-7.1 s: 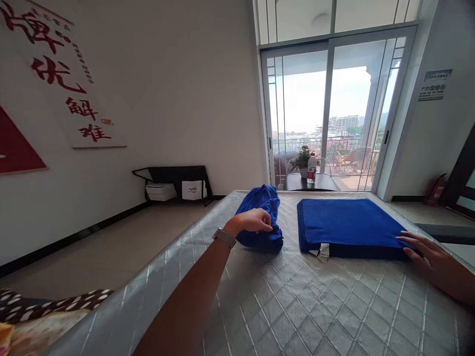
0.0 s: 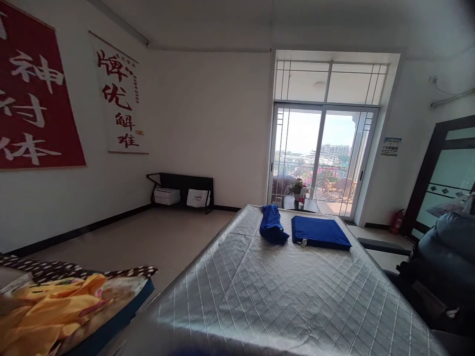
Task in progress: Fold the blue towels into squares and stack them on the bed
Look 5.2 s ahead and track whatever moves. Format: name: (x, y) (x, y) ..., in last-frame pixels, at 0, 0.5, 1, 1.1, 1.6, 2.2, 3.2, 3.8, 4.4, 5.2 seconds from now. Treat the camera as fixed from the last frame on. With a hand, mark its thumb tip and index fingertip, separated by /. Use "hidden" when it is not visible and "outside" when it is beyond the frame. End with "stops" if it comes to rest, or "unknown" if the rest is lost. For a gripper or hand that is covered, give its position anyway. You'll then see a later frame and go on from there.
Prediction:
blue towel: hidden (296, 306) (289, 239) (289, 253) (287, 282) (286, 288) stops

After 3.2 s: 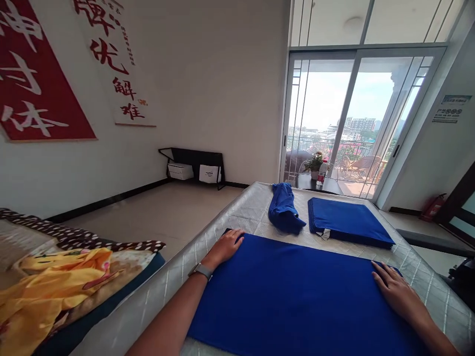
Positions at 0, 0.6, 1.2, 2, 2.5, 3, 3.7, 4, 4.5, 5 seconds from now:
left hand: (243, 238)/(246, 234) (238, 237)/(238, 230) (294, 275)/(297, 258) (282, 254)/(281, 242) (236, 240)/(235, 231) (274, 242)/(274, 232) (292, 256)/(291, 244) (238, 241)/(235, 229) (237, 240)/(233, 229) (299, 275)/(296, 255)
right hand: (375, 277)/(373, 263) (379, 276)/(376, 264) (294, 265)/(297, 251) (327, 266)/(327, 253) (385, 279)/(387, 267) (331, 260)/(332, 247) (315, 265)/(315, 251) (386, 281)/(386, 267) (389, 281)/(389, 268) (311, 280)/(313, 261)

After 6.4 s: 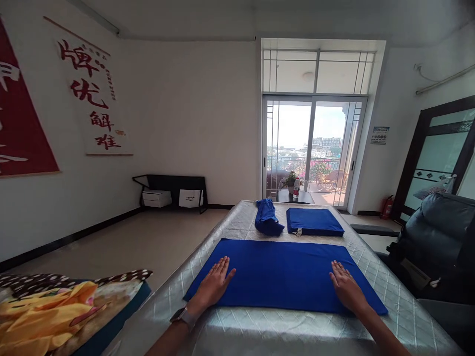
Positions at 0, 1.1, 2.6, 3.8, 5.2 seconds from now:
left hand: (235, 273)/(235, 260) (224, 277)/(224, 263) (236, 255)/(234, 247) (232, 247)/(229, 240) (284, 249)/(283, 242)
right hand: (320, 273)/(322, 262) (345, 284)/(343, 272) unknown

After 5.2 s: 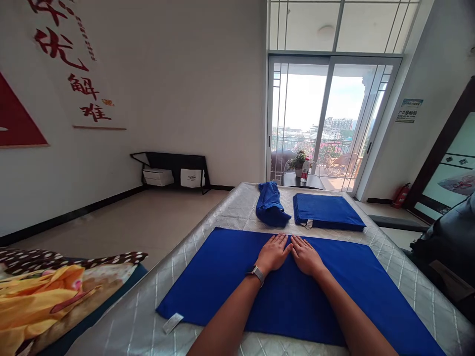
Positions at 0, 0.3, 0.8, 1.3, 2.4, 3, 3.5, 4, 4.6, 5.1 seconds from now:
left hand: (291, 248)/(290, 238) (273, 244)/(272, 235) (229, 239)/(227, 230) (235, 232)/(230, 225) (219, 271)/(222, 257) (291, 303)/(286, 276) (247, 304)/(249, 279) (192, 298)/(194, 277) (296, 272)/(293, 253) (266, 266)/(260, 250)
right hand: (291, 249)/(290, 239) (312, 252)/(310, 241) (363, 257)/(359, 244) (354, 251)/(351, 241) (357, 284)/(360, 273) (287, 298)/(289, 274) (331, 305)/(330, 282) (388, 314)/(390, 299) (295, 265)/(300, 251) (316, 271)/(321, 256)

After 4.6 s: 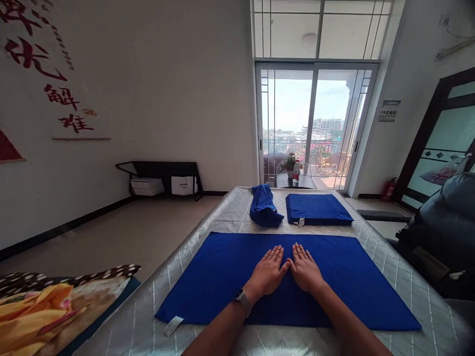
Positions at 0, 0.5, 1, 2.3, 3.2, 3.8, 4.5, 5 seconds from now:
left hand: (289, 265)/(286, 249) (260, 262)/(255, 249) (197, 276)/(198, 261) (227, 241)/(224, 233) (220, 240)/(215, 232) (284, 244)/(283, 235) (267, 243)/(268, 235) (217, 242)/(218, 236)
right hand: (287, 259)/(292, 247) (308, 263)/(312, 250) (375, 279)/(373, 264) (346, 248)/(346, 238) (352, 247)/(354, 239) (289, 243)/(289, 233) (305, 245)/(306, 236) (354, 247)/(357, 240)

